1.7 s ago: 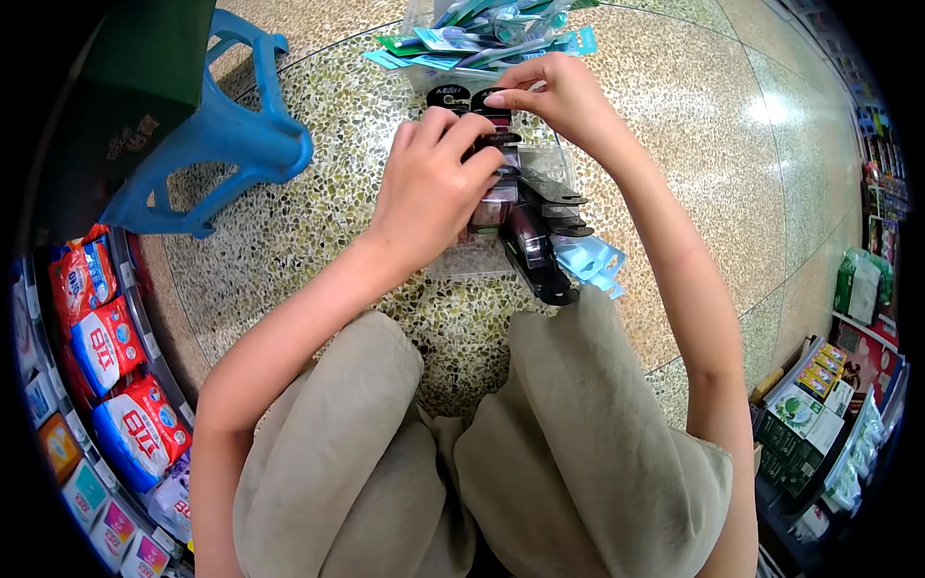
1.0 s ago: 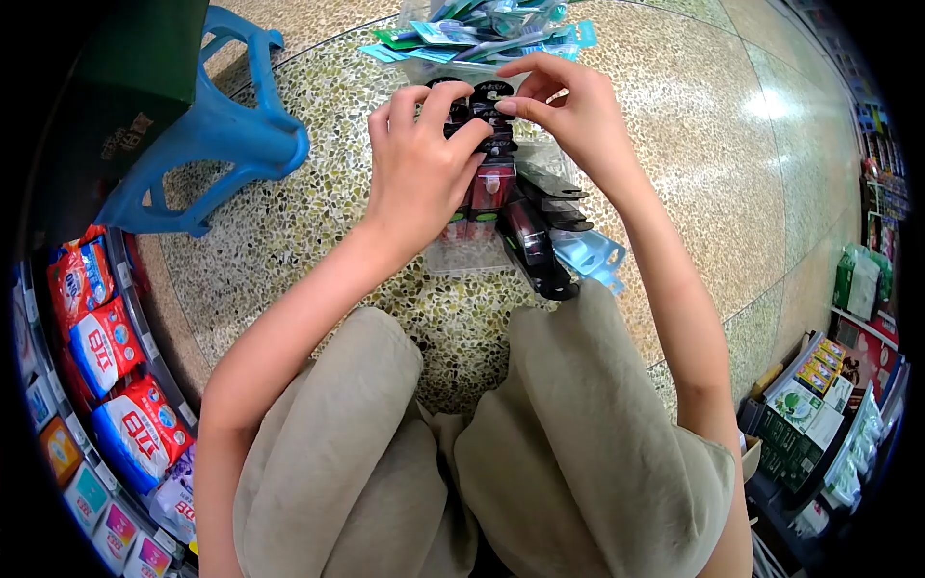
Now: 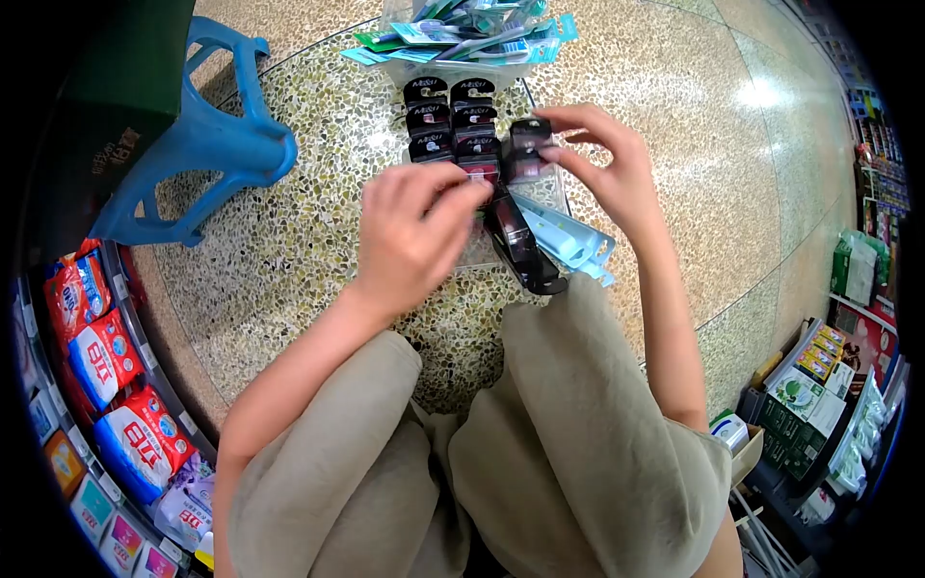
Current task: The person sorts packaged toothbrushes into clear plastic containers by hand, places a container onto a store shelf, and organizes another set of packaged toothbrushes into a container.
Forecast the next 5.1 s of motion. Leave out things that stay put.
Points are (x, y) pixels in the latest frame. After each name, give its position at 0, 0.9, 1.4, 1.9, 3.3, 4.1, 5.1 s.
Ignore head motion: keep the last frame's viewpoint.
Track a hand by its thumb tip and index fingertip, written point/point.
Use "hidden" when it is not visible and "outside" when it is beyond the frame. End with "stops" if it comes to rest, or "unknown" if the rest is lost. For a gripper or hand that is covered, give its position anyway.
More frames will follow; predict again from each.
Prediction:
bunch of light blue toothbrush packs: (564, 238) (564, 238) (564, 238) (533, 244) (701, 219) (606, 177) (628, 207)
pair of black and red toothbrush packs: (528, 152) (522, 135) (534, 136) (537, 140) (555, 133) stops
left hand: (459, 211)/(483, 188) (513, 242)/(526, 231) (512, 194)/(529, 187) (522, 189)/(527, 178) (520, 182)/(529, 174) (524, 171)/(536, 160) (528, 166)/(542, 155)
right hand: (546, 156)/(538, 114) (564, 153)/(559, 124) (599, 292)/(591, 226) (559, 275)/(533, 250) (688, 238)/(675, 201) (584, 143)/(582, 129) (602, 89)/(603, 69)

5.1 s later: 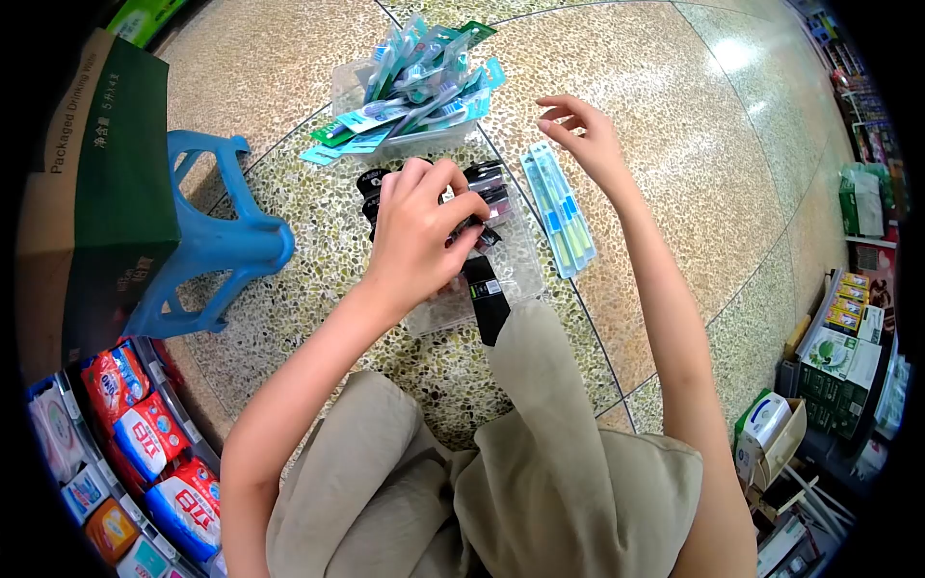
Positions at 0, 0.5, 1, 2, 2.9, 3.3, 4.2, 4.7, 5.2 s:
pair of black and red toothbrush packs: (488, 189) (488, 195) (483, 198) (460, 198) (454, 203) (454, 203) (451, 191) (450, 180) (453, 178)
black and red toothbrush pack: (484, 289) (484, 289) (492, 279) hidden (450, 281) (368, 311) (406, 322) (409, 305) (397, 268)
black and red toothbrush pack: hidden hidden hidden hidden (487, 307) (489, 271) (465, 247) stops
left hand: (471, 230)/(477, 218) (471, 232)/(475, 225) (493, 323)/(502, 314) (479, 334)/(494, 322) (422, 288)/(417, 281) (306, 329)/(281, 323) (373, 331)/(364, 321) (383, 307)/(370, 303) (368, 248)/(352, 241)
right hand: (538, 125)/(536, 103) (488, 192)/(475, 160) (497, 194)/(494, 182) (470, 197)/(461, 183) (534, 325)/(492, 313) (496, 288)/(492, 251) (458, 205)/(461, 177) (454, 183)/(458, 165) (478, 193)/(475, 164)

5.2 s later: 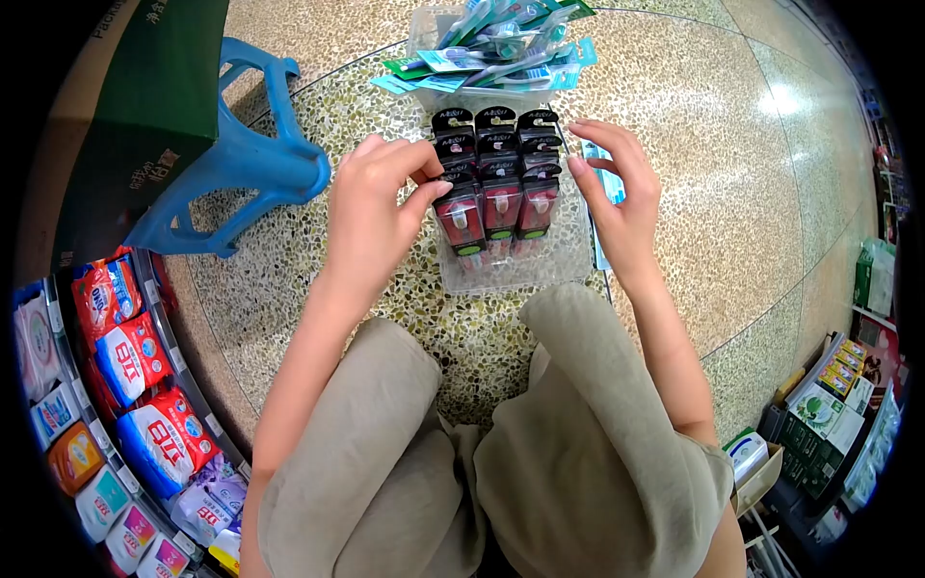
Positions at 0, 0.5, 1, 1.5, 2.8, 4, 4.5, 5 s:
black and red toothbrush pack: (460, 217) (461, 218) (457, 216) (461, 215) (486, 204) hidden hidden hidden
left hand: (440, 187)/(426, 174) (446, 181)/(438, 167) (445, 182)/(430, 169) (445, 186)/(439, 163) (516, 241)/(518, 181) (554, 292)/(557, 236) (550, 290)/(553, 234) (544, 287)/(553, 238)
right hand: (570, 160)/(573, 130) (542, 209)/(566, 153) (528, 241)/(546, 193) (529, 257)/(539, 182) (604, 209)/(619, 204) (582, 213)/(601, 210) (597, 210)/(610, 196) (605, 191)/(627, 184)

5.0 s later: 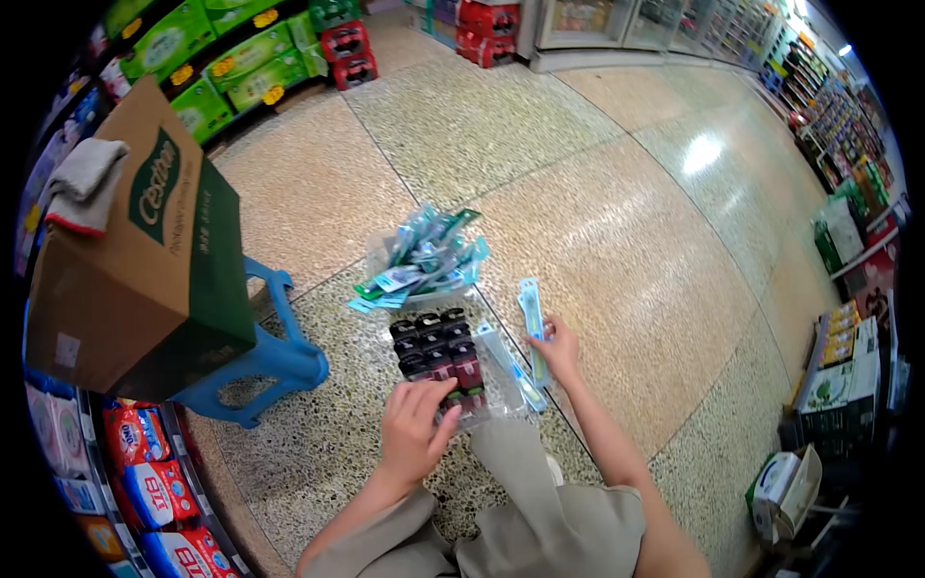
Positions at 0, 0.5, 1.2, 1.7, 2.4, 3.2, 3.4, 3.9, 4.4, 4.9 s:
clear plastic container: (462, 379) (462, 379) (462, 379) (462, 379) (462, 379) (454, 385) (458, 385) (458, 384) (443, 373) (360, 322)
black and red toothbrush pack: hidden (434, 382) (420, 382) (443, 386) (480, 328) (471, 317) stops
left hand: (457, 410)/(452, 383) (450, 404)/(447, 381) (407, 373)/(400, 359) (432, 381)/(426, 377) (385, 370)/(382, 360) (410, 403)/(403, 388) (415, 406)/(405, 392) (415, 405)/(407, 394) (397, 401)/(387, 389) (261, 379)/(242, 351)
right hand: (526, 340)/(543, 328) (522, 358)/(534, 344) (480, 342)/(480, 328) (445, 379)/(443, 367) (481, 309)/(481, 301) (511, 356)/(514, 346) (507, 365)/(508, 355) (507, 365)/(510, 357) (500, 354)/(503, 344) (491, 258)/(499, 231)

